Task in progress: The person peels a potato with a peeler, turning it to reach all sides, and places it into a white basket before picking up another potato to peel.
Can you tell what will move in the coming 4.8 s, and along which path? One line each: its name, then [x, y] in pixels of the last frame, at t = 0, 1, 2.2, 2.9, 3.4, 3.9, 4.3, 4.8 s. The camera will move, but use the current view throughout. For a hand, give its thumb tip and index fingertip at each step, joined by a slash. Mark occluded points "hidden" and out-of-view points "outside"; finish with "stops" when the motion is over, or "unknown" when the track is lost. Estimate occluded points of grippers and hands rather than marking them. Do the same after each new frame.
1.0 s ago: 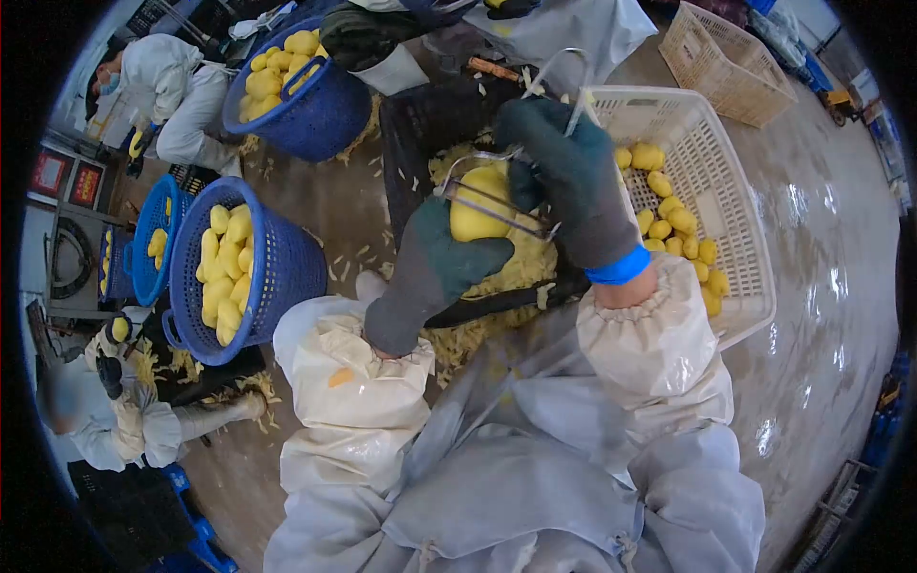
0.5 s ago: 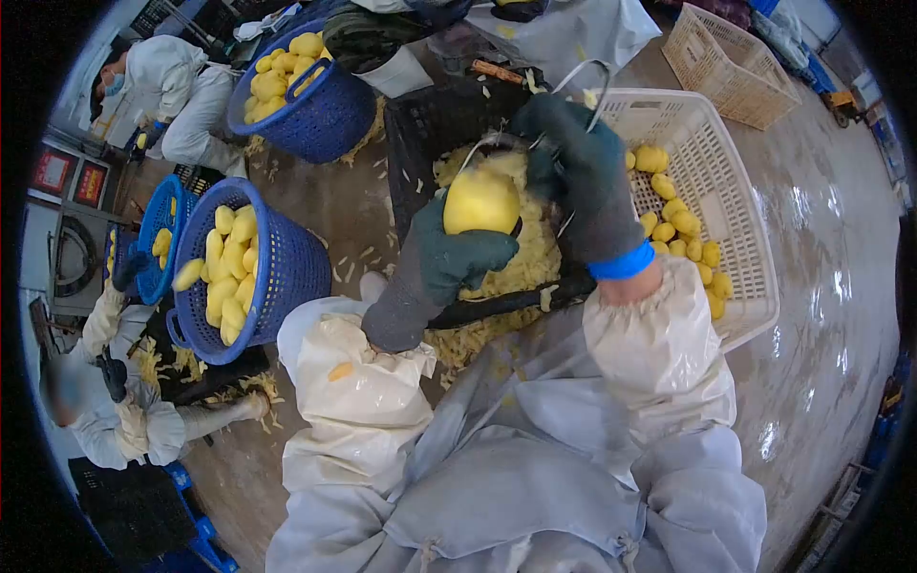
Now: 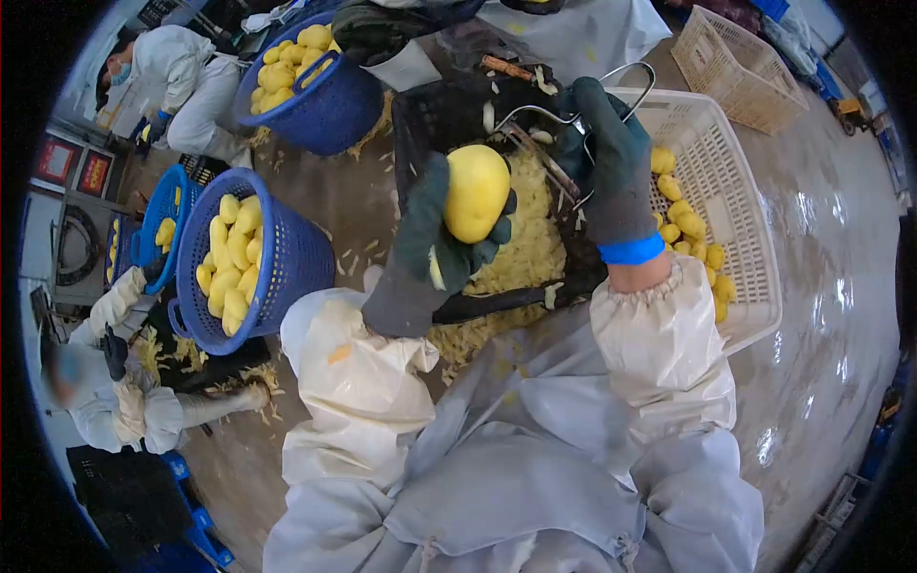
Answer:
metal wire-frame peeler: [577, 126] [546, 139] [542, 140] [517, 164] [595, 118] [550, 144] [515, 160] [573, 130]
left hand: [441, 159]/[488, 174] [440, 171]/[487, 180] [439, 162]/[500, 174] [472, 196]/[491, 174] [440, 163]/[498, 173] [515, 212]/[494, 166] [438, 161]/[480, 171] [446, 160]/[492, 171]
right hand: [587, 92]/[569, 108] [554, 112]/[543, 115] [549, 118]/[535, 119] [544, 114]/[534, 120] [594, 91]/[580, 96] [574, 100]/[559, 114] [523, 132]/[512, 140] [569, 113]/[565, 107]

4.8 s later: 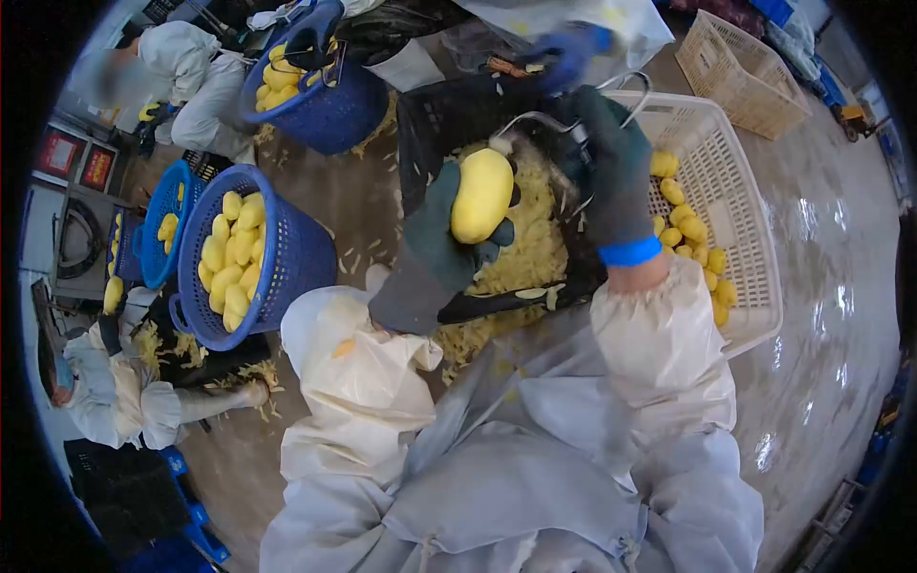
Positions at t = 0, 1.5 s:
yellow potato: [481, 196] [468, 174]
left hand: [451, 158]/[496, 170] [486, 179]/[478, 153]

